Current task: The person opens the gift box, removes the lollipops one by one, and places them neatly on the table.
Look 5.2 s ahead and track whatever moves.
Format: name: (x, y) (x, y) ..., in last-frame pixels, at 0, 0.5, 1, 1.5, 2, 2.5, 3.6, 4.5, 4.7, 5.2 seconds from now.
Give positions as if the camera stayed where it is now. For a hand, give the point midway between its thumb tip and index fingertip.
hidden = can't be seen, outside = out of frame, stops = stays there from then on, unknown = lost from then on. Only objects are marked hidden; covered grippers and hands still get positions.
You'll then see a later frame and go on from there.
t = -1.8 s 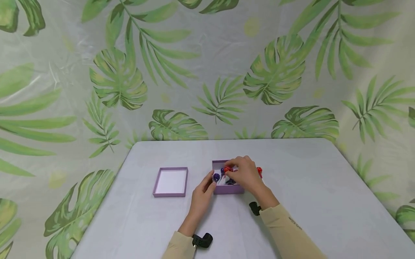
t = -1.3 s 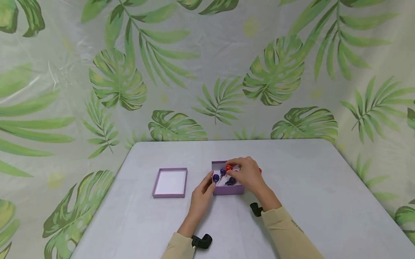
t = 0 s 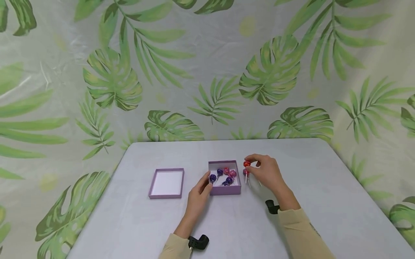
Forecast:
red lollipop: (246, 165) (253, 164) (260, 165) (262, 169) stops
right hand: (248, 163) (255, 162) (262, 163) (263, 167) (266, 167) (265, 167) (268, 161) (245, 163) (239, 165) (230, 171)

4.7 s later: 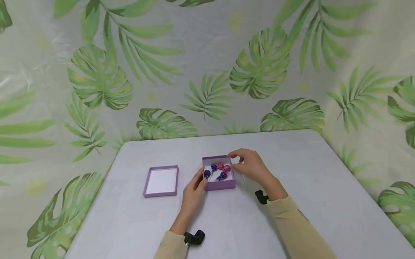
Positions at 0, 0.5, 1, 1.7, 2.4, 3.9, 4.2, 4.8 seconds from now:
purple lollipop: (224, 175) (224, 175) (224, 175) (224, 175) (222, 175) (227, 159) (235, 152) (255, 152)
right hand: (232, 160) (224, 166) (222, 170) (224, 172) (225, 172) (228, 158) (235, 152) (254, 150)

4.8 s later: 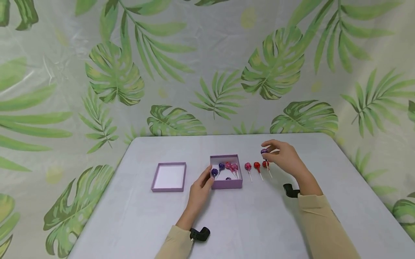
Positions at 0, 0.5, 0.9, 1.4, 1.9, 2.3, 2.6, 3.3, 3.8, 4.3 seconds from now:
purple lollipop: (264, 153) (274, 153) (273, 157) (274, 162) stops
right hand: (263, 150) (273, 152) (274, 156) (274, 161) (275, 162) (274, 162) (275, 163) (275, 164) (279, 157) (262, 154)

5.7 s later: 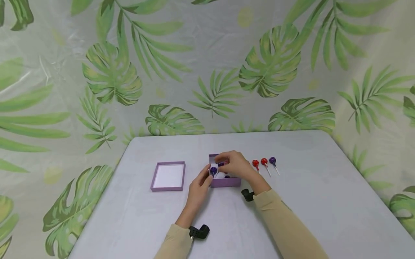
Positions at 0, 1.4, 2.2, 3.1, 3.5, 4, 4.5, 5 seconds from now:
purple lollipop: (213, 170) (214, 169) (219, 162) (244, 151) (258, 147) (269, 146) (280, 149) (282, 155)
right hand: (219, 164) (216, 169) (221, 160) (246, 150) (259, 146) (270, 144) (281, 146) (282, 154)

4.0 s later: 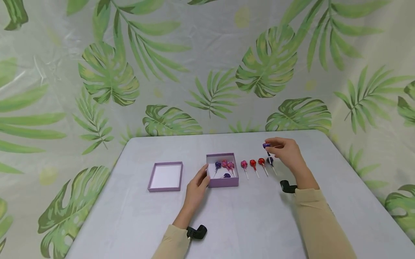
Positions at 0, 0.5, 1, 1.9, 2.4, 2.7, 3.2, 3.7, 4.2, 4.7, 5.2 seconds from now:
purple lollipop: (266, 146) (277, 149) (279, 155) (278, 159) stops
right hand: (267, 144) (278, 146) (280, 154) (280, 159) (278, 159) (279, 158) (281, 158) (277, 150) (253, 152) (226, 170) (222, 178)

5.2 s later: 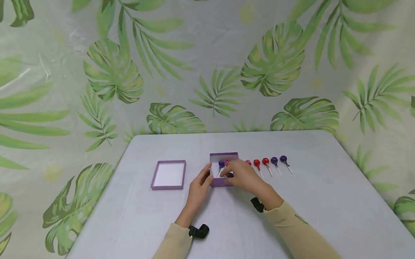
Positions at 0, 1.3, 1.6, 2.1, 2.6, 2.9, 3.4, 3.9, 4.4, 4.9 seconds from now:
purple lollipop: (230, 175) (231, 175) (229, 174) (237, 161) (252, 163) (255, 169) (255, 171) (255, 173) (257, 173) (255, 170)
right hand: (225, 178) (236, 171) (235, 168) (245, 156) (259, 159) (262, 165) (261, 168) (261, 177) (261, 183) (260, 180)

